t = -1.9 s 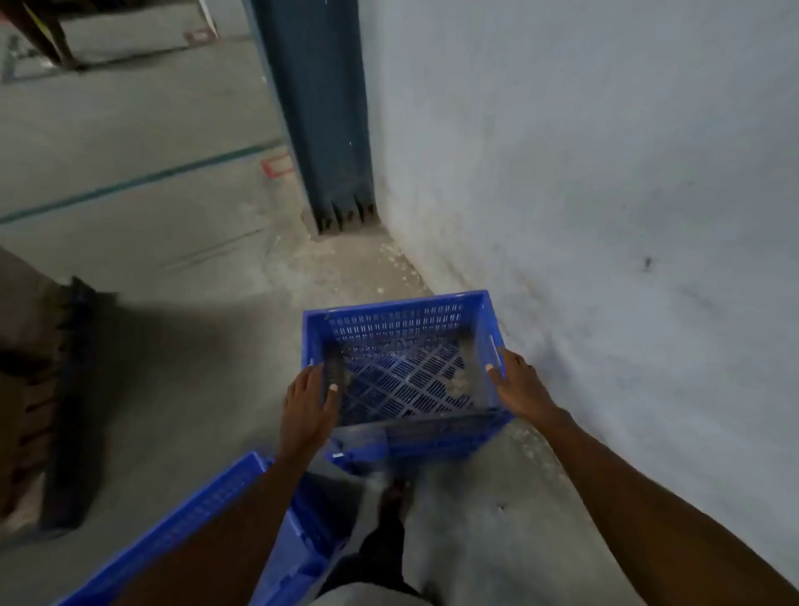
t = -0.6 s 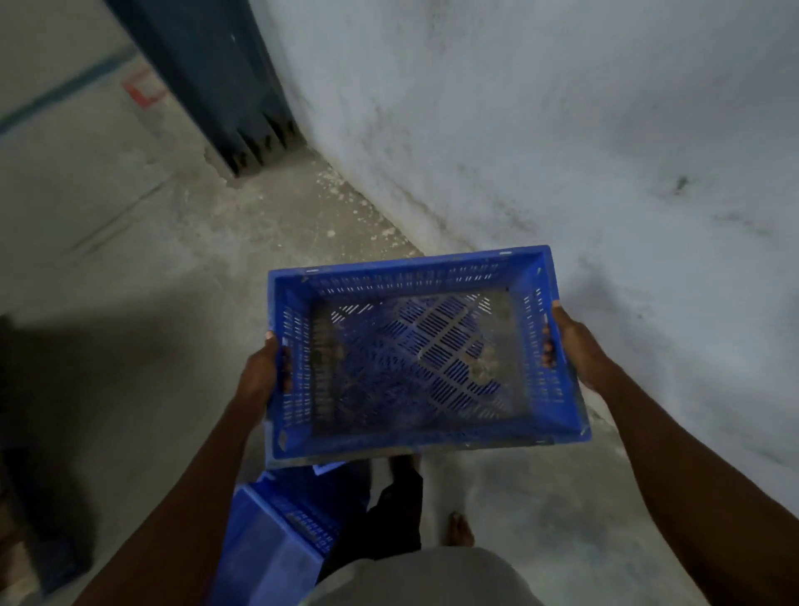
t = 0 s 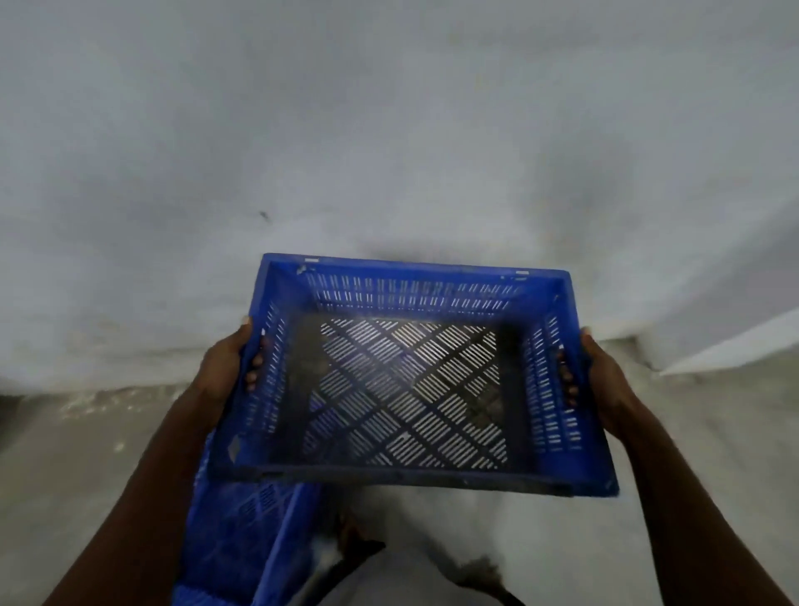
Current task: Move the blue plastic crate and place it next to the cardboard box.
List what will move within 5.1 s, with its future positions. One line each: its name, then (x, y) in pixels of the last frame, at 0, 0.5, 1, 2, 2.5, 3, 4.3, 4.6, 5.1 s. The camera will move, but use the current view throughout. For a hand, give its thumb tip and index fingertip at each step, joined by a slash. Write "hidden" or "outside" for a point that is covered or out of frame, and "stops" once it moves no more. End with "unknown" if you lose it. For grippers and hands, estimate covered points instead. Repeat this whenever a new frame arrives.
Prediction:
dirty blue plastic crate: (412, 377) outside outside outside outside outside outside outside outside
left hand: (249, 317)/(267, 346) (723, 312)/(711, 356) outside outside outside outside outside outside outside
right hand: (584, 329)/(560, 363) outside outside outside outside outside outside outside outside

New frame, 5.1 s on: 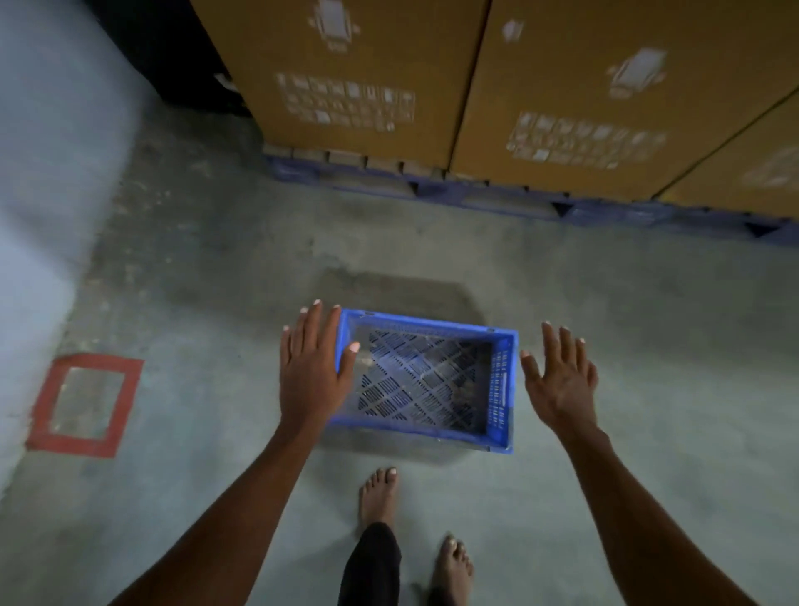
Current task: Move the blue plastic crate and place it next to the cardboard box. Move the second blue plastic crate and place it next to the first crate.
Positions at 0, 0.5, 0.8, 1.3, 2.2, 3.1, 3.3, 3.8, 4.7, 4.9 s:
left hand: (348, 343)/(331, 311) outside unknown
right hand: (528, 354)/(550, 327) outside/(659, 443) unknown

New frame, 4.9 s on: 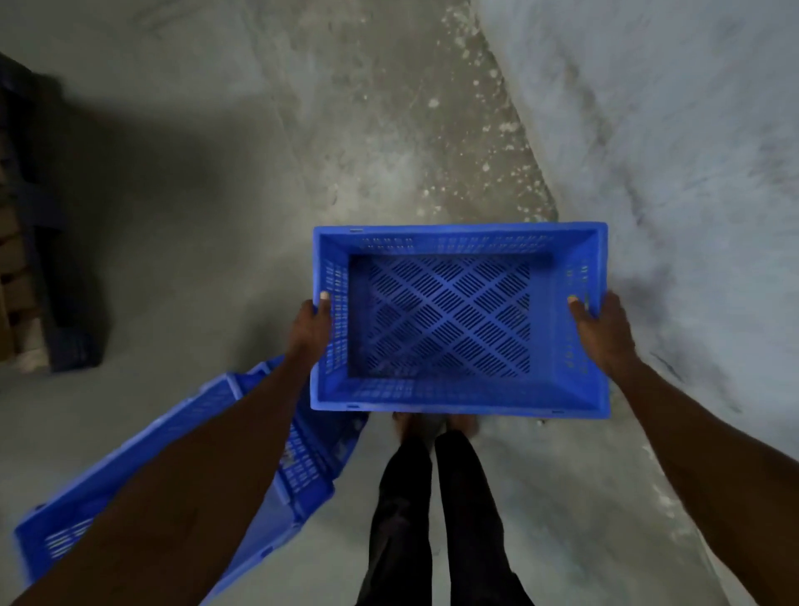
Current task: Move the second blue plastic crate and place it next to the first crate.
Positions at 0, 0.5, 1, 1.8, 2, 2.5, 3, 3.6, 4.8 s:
blue plastic crate: (457, 319) (459, 315) (505, 318) outside hidden hidden hidden hidden hidden
left hand: (325, 295)/(328, 320) (308, 270)/(326, 305) (170, 187)/(237, 268) unknown
right hand: (569, 294)/(590, 309) (615, 260)/(595, 306) outside unknown

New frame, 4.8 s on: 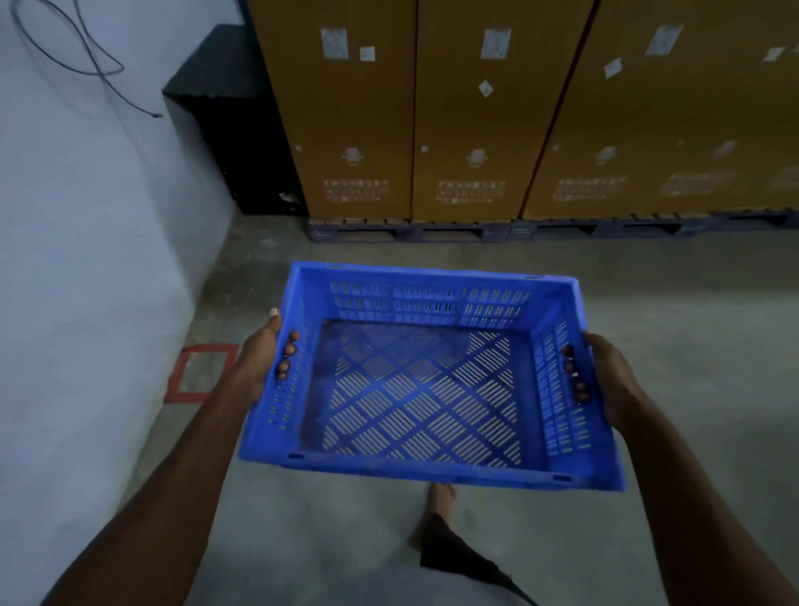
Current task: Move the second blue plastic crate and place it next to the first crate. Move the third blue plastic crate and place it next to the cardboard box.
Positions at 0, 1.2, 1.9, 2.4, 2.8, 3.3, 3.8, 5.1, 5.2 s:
blue plastic crate: (432, 377) (422, 283) (418, 288) (419, 288) (419, 288) (419, 288) (419, 288) hidden hidden
left hand: (277, 308)/(297, 337) (359, 270)/(365, 279) (361, 276)/(365, 285) (363, 278)/(362, 288) (372, 273)/(359, 269) (381, 222)/(365, 209) (364, 229)/(332, 220) unknown
right hand: (581, 336)/(566, 357) (480, 268)/(474, 279) (471, 274)/(466, 284) (471, 271)/(467, 285) (462, 268)/(472, 269) (436, 208)/(447, 196) (402, 203)/(399, 180) unknown

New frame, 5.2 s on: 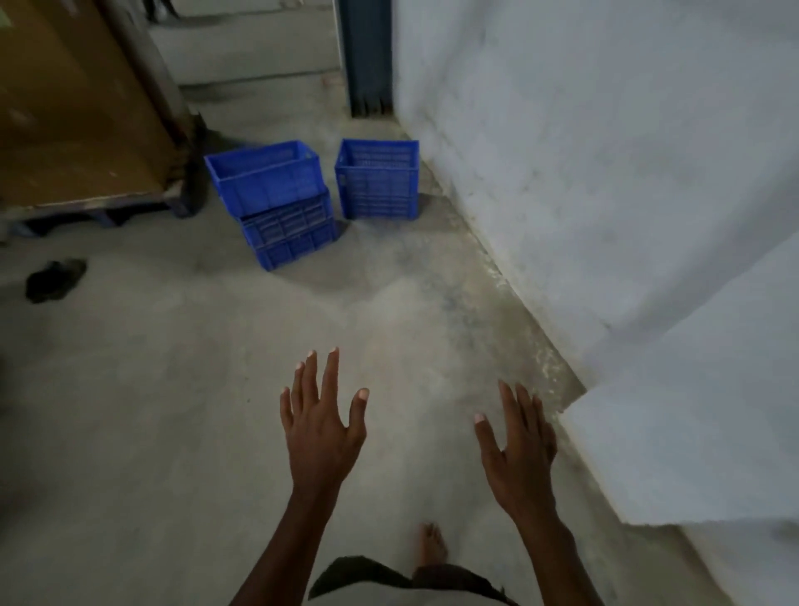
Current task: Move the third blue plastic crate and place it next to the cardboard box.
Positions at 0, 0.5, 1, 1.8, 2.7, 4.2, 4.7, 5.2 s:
dusty blue plastic crate: (378, 166) (378, 166) (378, 166) (378, 166) (382, 165) (387, 48) (400, 52) (408, 86)
left hand: (360, 389)/(330, 350) (331, 198)/(313, 182) (351, 111)/(340, 99) (354, 62)/(349, 61) (349, 146)/(341, 160) (339, 16)/(339, 31) (380, 8)/(374, 23) (435, 22)/(422, 37)
right hand: (483, 415)/(502, 381) (399, 198)/(413, 190) (387, 114)/(401, 104) (379, 67)/(389, 68) (416, 146)/(416, 158) (441, 24)/(435, 40) (453, 39)/(439, 54) (420, 89)/(407, 104)

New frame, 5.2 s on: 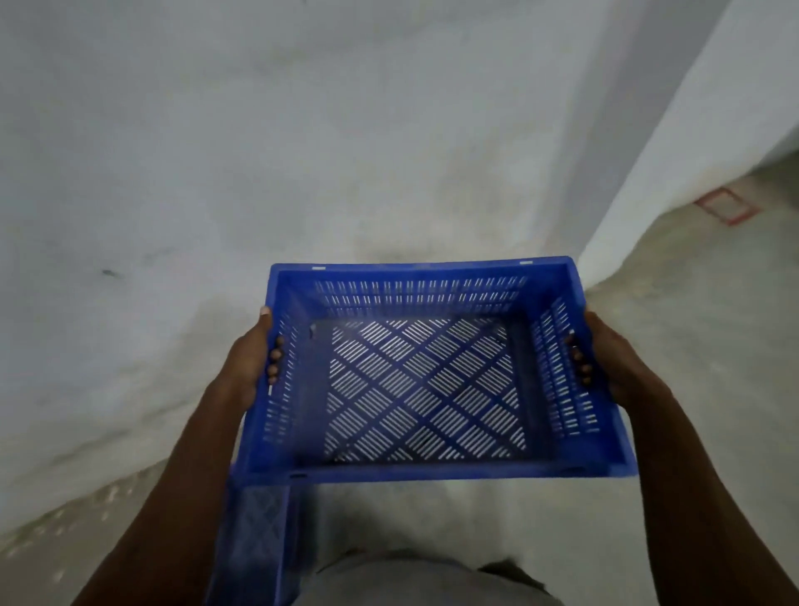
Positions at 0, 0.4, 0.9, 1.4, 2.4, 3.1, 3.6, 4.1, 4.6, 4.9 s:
dusty blue plastic crate: (428, 374) (736, 383) outside outside outside outside outside outside outside outside
left hand: (267, 303)/(278, 345) (568, 261)/(562, 299) outside outside outside outside outside outside stops
right hand: (585, 306)/(569, 345) outside outside outside outside outside outside outside outside outside

